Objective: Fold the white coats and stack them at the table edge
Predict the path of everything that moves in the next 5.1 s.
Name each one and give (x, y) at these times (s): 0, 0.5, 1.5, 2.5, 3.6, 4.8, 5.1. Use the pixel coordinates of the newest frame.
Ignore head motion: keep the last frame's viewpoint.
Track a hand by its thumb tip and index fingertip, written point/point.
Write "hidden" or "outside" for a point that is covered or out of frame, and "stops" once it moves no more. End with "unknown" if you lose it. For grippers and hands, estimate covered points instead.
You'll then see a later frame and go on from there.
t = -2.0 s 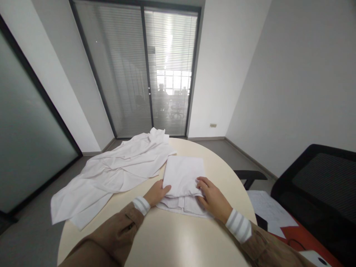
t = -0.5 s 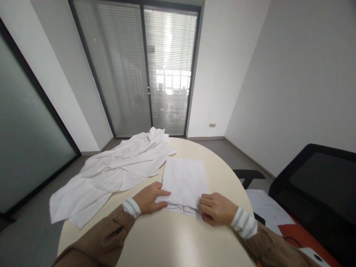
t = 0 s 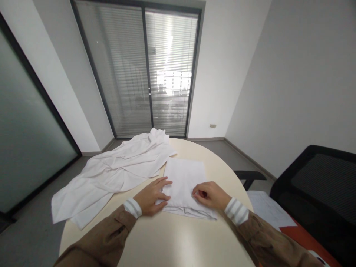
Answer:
folded white coat: (185, 188) (183, 202) (185, 203) (182, 201) (183, 198) (182, 197) (184, 194)
left hand: (165, 203)/(170, 202) (171, 210)/(164, 220) (162, 169)/(166, 167) (162, 165)/(163, 165) (173, 181)/(177, 170) (163, 165)/(162, 160) (168, 169)/(165, 164)
right hand: (196, 198)/(191, 194) (190, 220)/(180, 204) (199, 172)/(195, 168) (197, 163)/(195, 165) (188, 173)/(184, 165) (193, 166)/(193, 162) (195, 161)/(195, 157)

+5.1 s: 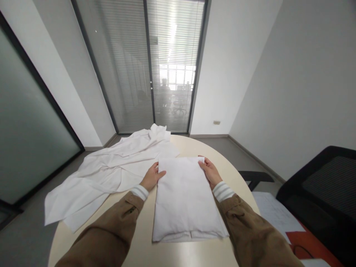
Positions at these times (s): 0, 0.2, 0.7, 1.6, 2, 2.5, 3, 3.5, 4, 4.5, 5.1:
folded white coat: (185, 198) (181, 194) (183, 185) (183, 187) (183, 185) (183, 184) (181, 184) (180, 183) (178, 183) (176, 185) (180, 186)
left hand: (167, 171)/(164, 164) (164, 167)/(161, 160) (168, 175)/(165, 164) (166, 171)/(168, 167) (164, 172)/(164, 168) (164, 169)/(161, 165) (158, 170)/(157, 167) (169, 190)/(171, 190) (170, 198)/(170, 201) (171, 202)/(170, 201) (174, 197)/(180, 191)
right hand: (198, 162)/(198, 157) (195, 167)/(194, 161) (196, 169)/(196, 160) (199, 174)/(196, 168) (196, 176)/(193, 169) (197, 173)/(197, 171) (195, 173)/(194, 170) (194, 187)/(188, 176) (187, 199)/(174, 189) (187, 203)/(177, 186) (191, 186)/(185, 174)

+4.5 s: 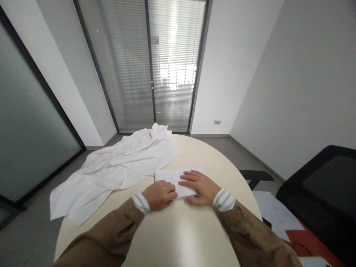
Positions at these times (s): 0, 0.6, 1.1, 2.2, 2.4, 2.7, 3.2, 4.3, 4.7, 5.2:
folded white coat: (178, 182) (182, 183) (183, 182) (177, 181) (177, 182) (179, 180) (204, 164) (206, 152) (213, 155) (213, 155)
left hand: (172, 198)/(172, 198) (176, 194)/(181, 188) (176, 202)/(187, 190) (174, 189)/(172, 173) (174, 190)/(174, 174) (171, 182)/(168, 169) (169, 183)/(166, 173) (163, 174)/(163, 167) (137, 160)/(137, 153) (135, 158)/(135, 153)
right hand: (189, 199)/(179, 184) (192, 183)/(186, 172) (199, 170)/(194, 168) (182, 187)/(179, 177) (180, 194)/(173, 178) (179, 198)/(176, 177) (194, 168)/(200, 159) (197, 154)/(202, 145) (192, 157)/(193, 149) (191, 160)/(191, 153)

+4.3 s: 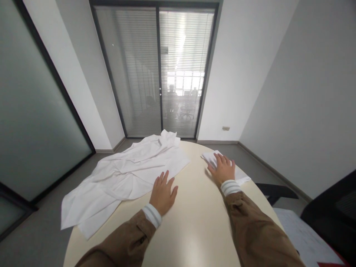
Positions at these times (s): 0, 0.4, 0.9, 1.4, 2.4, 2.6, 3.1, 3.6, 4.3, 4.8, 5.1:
folded white coat: (225, 168) (243, 178) stops
loose white coat: (137, 165) (137, 165) (138, 166) (143, 165) (176, 174) (181, 175) (175, 178) (178, 181) (181, 183) (176, 179) (177, 180)
left hand: (175, 186)/(173, 178) (147, 169)/(147, 161) (145, 167)/(145, 161) (152, 168)/(158, 160) (181, 190)/(175, 168) (170, 190)/(173, 174) unknown
right hand: (209, 165)/(214, 155) (205, 169)/(205, 160) (203, 171)/(203, 163) (203, 172)/(201, 164) (204, 174)/(206, 173) (198, 176)/(199, 163) (194, 173)/(203, 162) (197, 176)/(196, 176) (204, 172)/(207, 163) (215, 154)/(211, 144) (208, 162)/(215, 150)

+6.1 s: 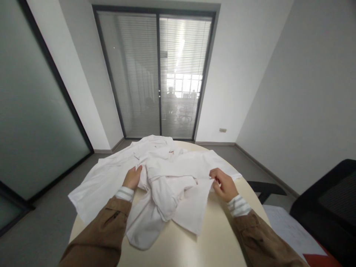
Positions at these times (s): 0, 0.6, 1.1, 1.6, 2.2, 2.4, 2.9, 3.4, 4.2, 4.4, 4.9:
loose white coat: (171, 187) (173, 193) (181, 208) (180, 208) (179, 203) (180, 201) (179, 198) (178, 196) (179, 200) (180, 203) (180, 203)
left hand: (141, 166)/(143, 168) (165, 179)/(163, 164) (163, 209)/(164, 191) (157, 182)/(156, 182) (151, 154)/(149, 152) (156, 153)/(153, 151) (160, 151)/(163, 150) (147, 149)/(144, 145) (163, 177)/(159, 174) (161, 181)/(160, 178) (159, 176)/(159, 179)
right hand: (213, 182)/(210, 181) (199, 193)/(196, 183) (240, 212)/(229, 208) (213, 184)/(217, 188) (208, 158)/(212, 154) (206, 157)/(211, 151) (203, 152)/(201, 150) (201, 156)/(202, 146) (213, 166)/(213, 166) (217, 176)/(216, 173) (216, 164)/(216, 161)

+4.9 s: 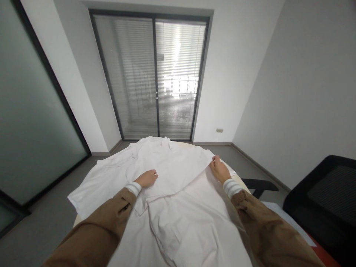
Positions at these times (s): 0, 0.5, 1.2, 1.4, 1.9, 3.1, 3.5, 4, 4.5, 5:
left hand: (157, 175)/(157, 178) (160, 174)/(160, 175) (166, 201)/(163, 176) (168, 192)/(166, 173) (191, 252)/(204, 226) (202, 231)/(196, 243) outside/(203, 249) outside/(204, 255) (195, 229)/(196, 224) (159, 177)/(156, 174)
right hand: (211, 162)/(211, 160) (218, 162)/(215, 158) (193, 216)/(183, 190) (188, 207)/(183, 184) (189, 203)/(183, 183) unknown

